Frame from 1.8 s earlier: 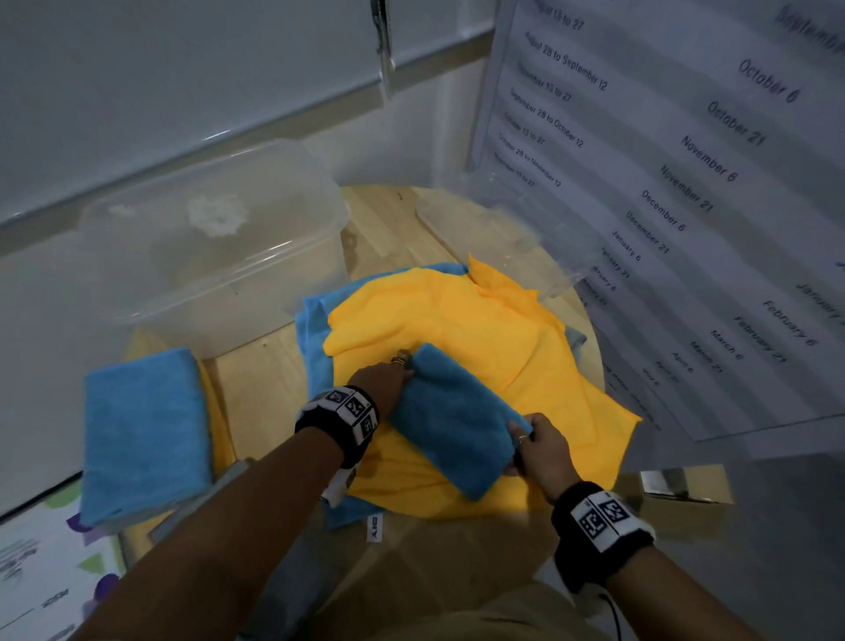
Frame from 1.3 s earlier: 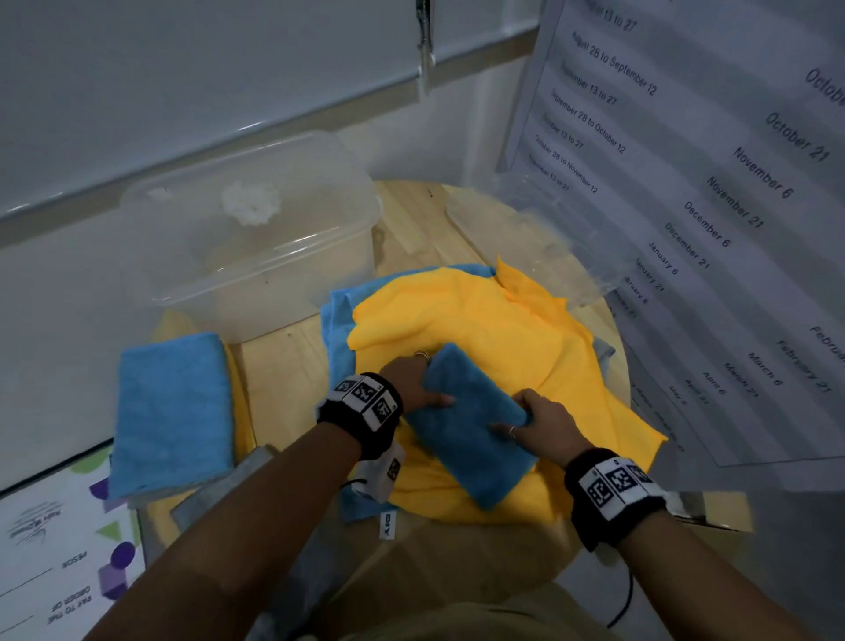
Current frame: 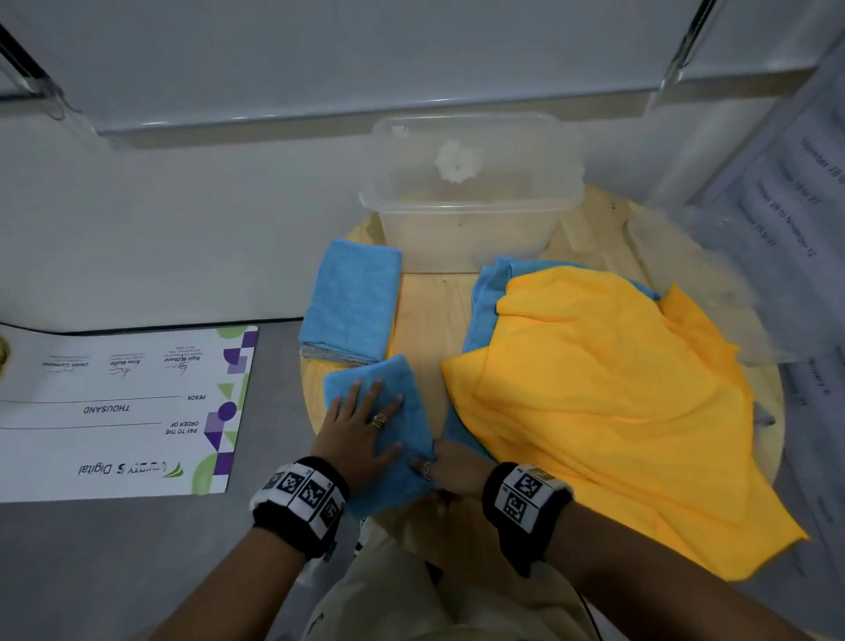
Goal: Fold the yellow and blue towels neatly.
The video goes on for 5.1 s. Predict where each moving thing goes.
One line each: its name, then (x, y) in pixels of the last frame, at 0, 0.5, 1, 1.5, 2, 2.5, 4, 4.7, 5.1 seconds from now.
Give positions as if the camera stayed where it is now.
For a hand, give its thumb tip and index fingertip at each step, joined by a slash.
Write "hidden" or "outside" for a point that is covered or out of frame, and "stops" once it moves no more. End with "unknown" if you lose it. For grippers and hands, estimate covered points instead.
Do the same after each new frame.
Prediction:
small folded blue towel: (380, 434) (394, 404) stops
yellow towel: (607, 403) (600, 384) (571, 408) (572, 435) (551, 417) (557, 396) (555, 375) (545, 401) (535, 415)
large blue towel: (488, 297) (488, 297) (488, 297) (494, 287) (584, 254) stops
left hand: (405, 438)/(398, 394) (468, 390)/(459, 367) (516, 351)/(502, 351) (515, 365)/(502, 352) (517, 291)/(511, 274) (529, 361)/(502, 355) (466, 337)/(445, 335) (485, 318)/(477, 318) (485, 306)/(460, 312)
right hand: (406, 459)/(410, 468) (575, 417)/(574, 420) (644, 314)/(642, 323) (594, 326)/(610, 292) (652, 326)/(667, 326) (699, 307)/(699, 287) (696, 437)/(714, 469) (690, 379)/(720, 375) (699, 376)/(687, 391)

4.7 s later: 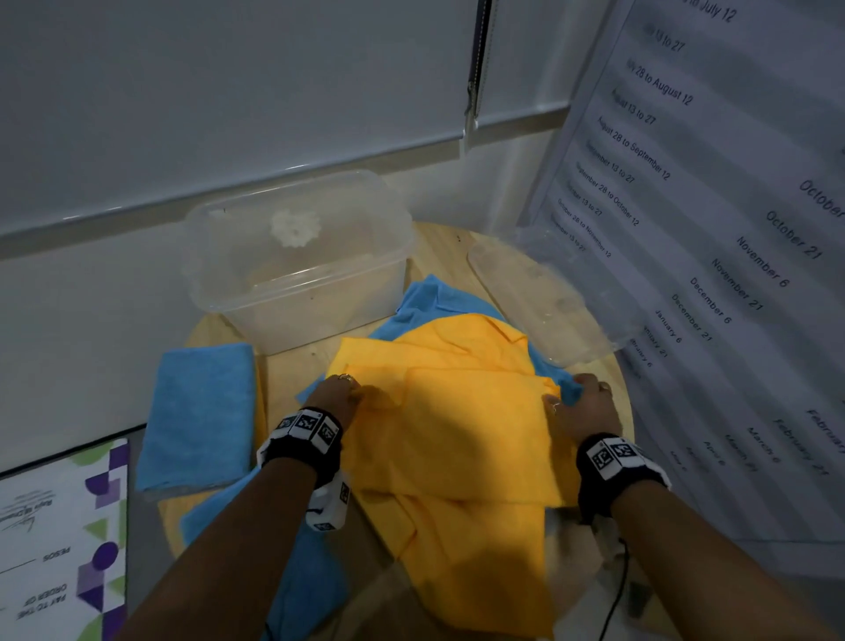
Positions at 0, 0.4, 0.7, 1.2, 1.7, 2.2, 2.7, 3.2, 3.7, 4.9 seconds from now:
yellow towel: (456, 426) (451, 428) (452, 425) (460, 412) (463, 383) (458, 413) (447, 415) (454, 410) (463, 409) (450, 413)
left hand: (357, 389)/(352, 388) (357, 374)/(336, 383) (352, 363)/(329, 390) (347, 344)/(346, 370) (320, 320)/(319, 315) (349, 354)/(326, 330) (370, 453)/(341, 447) (447, 434)/(442, 390) (481, 469)/(489, 420) (434, 456)/(430, 370)
right hand: (548, 396)/(571, 383) (557, 388)/(550, 406) (554, 378)/(562, 395) (586, 360)/(577, 369) (620, 369)/(615, 363) (583, 356)/(600, 339) (469, 472)/(479, 421) (479, 399)/(461, 406) (486, 395)/(486, 401) (456, 389)/(432, 395)

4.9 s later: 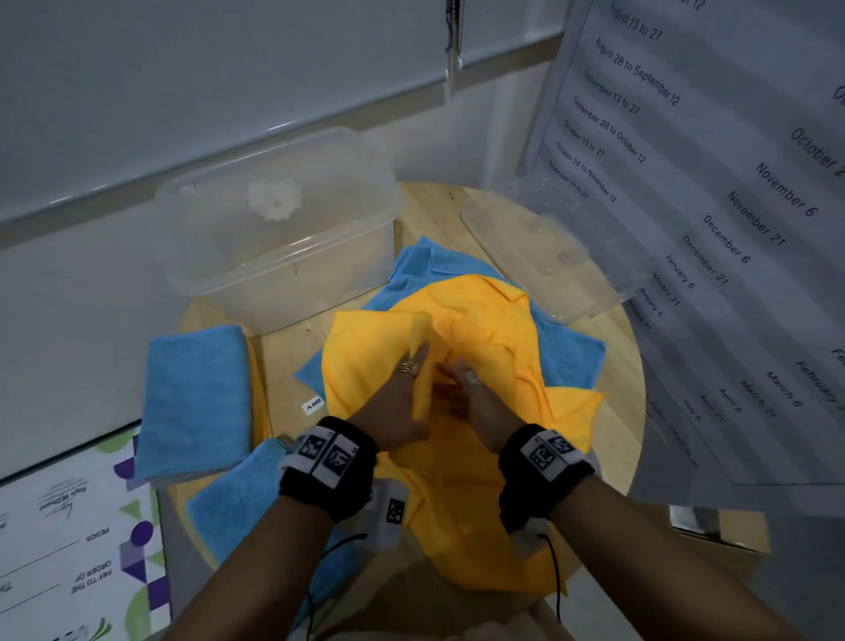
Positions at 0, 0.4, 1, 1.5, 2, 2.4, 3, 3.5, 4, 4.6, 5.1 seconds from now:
yellow towel: (449, 381) (480, 399) (483, 407) (350, 392) (312, 368) (329, 381) (325, 372) (315, 370) (311, 379) stops
yellow towel: (469, 502) (469, 502) (469, 502) (469, 502) (474, 420) (474, 417) (474, 417) (474, 417) (474, 417) (493, 435) (492, 388)
left hand: (434, 425)/(425, 338) (520, 457)/(495, 371) (462, 417)/(464, 382) (356, 391)/(330, 339) (301, 376)/(290, 317) (298, 389)/(294, 339) (339, 368)/(304, 350) (299, 355)/(270, 340) (381, 369)/(365, 374) (397, 381)/(385, 395) (316, 338)/(311, 293)
right hand: (454, 355)/(429, 363) (504, 359)/(509, 359) (489, 368)/(521, 358) (412, 385)/(416, 345) (432, 417)/(447, 360) (433, 420)/(448, 362) (433, 420)/(447, 361) (432, 419)/(446, 360) (458, 402)/(455, 371) (571, 420)/(593, 435) (624, 320)/(632, 315)

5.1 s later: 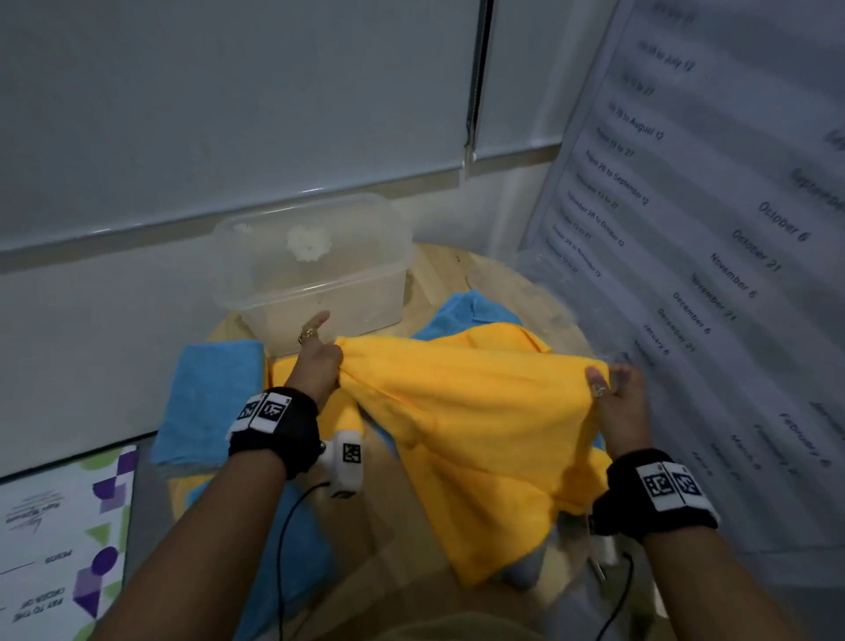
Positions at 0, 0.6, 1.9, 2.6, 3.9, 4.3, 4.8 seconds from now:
yellow towel: (475, 403) (467, 371) (489, 269) (473, 419) (497, 407) (487, 402) (514, 407)
left hand: (332, 354)/(333, 317) (332, 329)/(339, 317) (357, 292)/(361, 278) (365, 446)/(376, 425) (486, 460)/(498, 430) (454, 369)/(453, 350) (491, 373)/(485, 372)
right hand: (592, 367)/(600, 365) (580, 345)/(587, 323) (643, 308)/(632, 301) (588, 475)/(578, 454) (483, 373)/(491, 376) (479, 380)/(470, 389) (482, 432)/(497, 412)

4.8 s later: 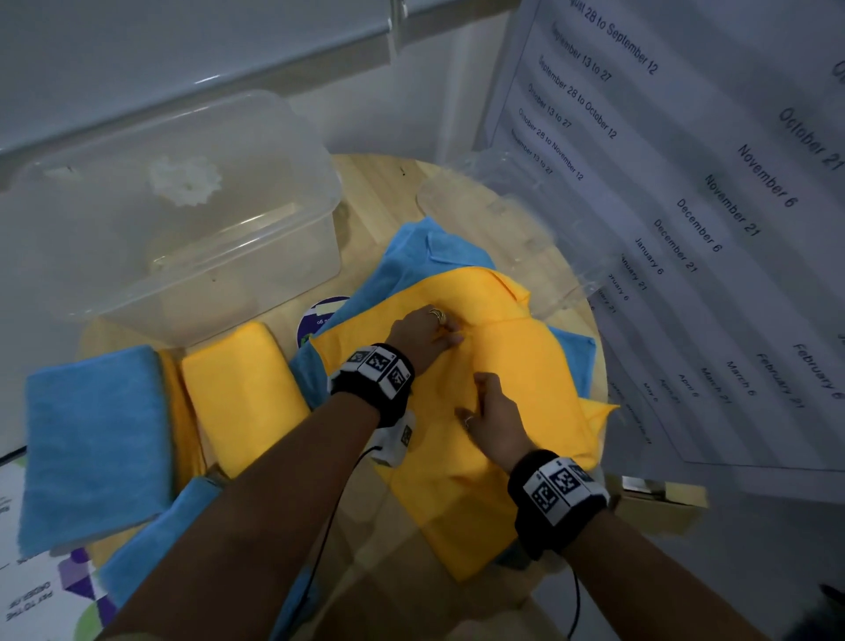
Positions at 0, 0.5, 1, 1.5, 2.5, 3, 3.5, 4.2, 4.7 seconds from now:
yellow towel: (495, 390) (489, 402) (447, 434) (477, 452) (517, 425) hidden (98, 502) (120, 421) (91, 456)
yellow towel: (449, 496) (449, 496) (449, 496) (449, 496) (449, 496) (449, 496) (449, 496) (449, 496) (403, 430)
left hand: (460, 334)/(453, 331) (430, 362)/(387, 353) (382, 378)/(364, 386) (448, 366)/(414, 366) (482, 366)/(451, 327) (414, 396)/(416, 367) (199, 345)/(212, 334) (217, 360)/(226, 335) (274, 418)/(278, 346)
right hand: (456, 406)/(472, 377) (467, 408)/(481, 364) (405, 432)/(401, 389) (421, 428)/(419, 415) (509, 407)/(529, 397) (447, 437)/(433, 383) (282, 434)/(289, 357) (277, 429)/(282, 374) (434, 391)/(435, 364)

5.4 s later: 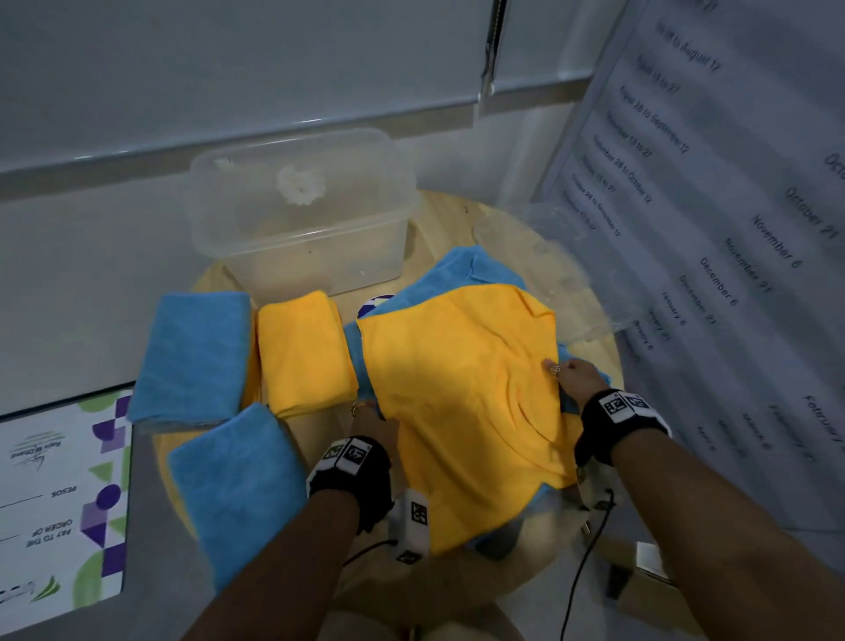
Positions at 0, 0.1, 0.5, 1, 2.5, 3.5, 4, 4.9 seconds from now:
yellow towel: (469, 403) (477, 404) (514, 400) (490, 307) (497, 355) (492, 343) (500, 343) (505, 324)
left hand: (395, 416)/(391, 424) (393, 409)/(390, 389) (362, 311)/(359, 309) (331, 215)/(325, 207) (396, 325)/(392, 313) (392, 307)/(391, 309) (415, 313)/(413, 305) (395, 291)/(401, 297)
right hand: (545, 358)/(560, 377) (555, 348)/(568, 366) (602, 301)/(611, 316) (623, 255)/(642, 247) (564, 385)/(559, 378) (596, 359)/(586, 365) (594, 355)/(590, 360) (604, 341)/(603, 346)

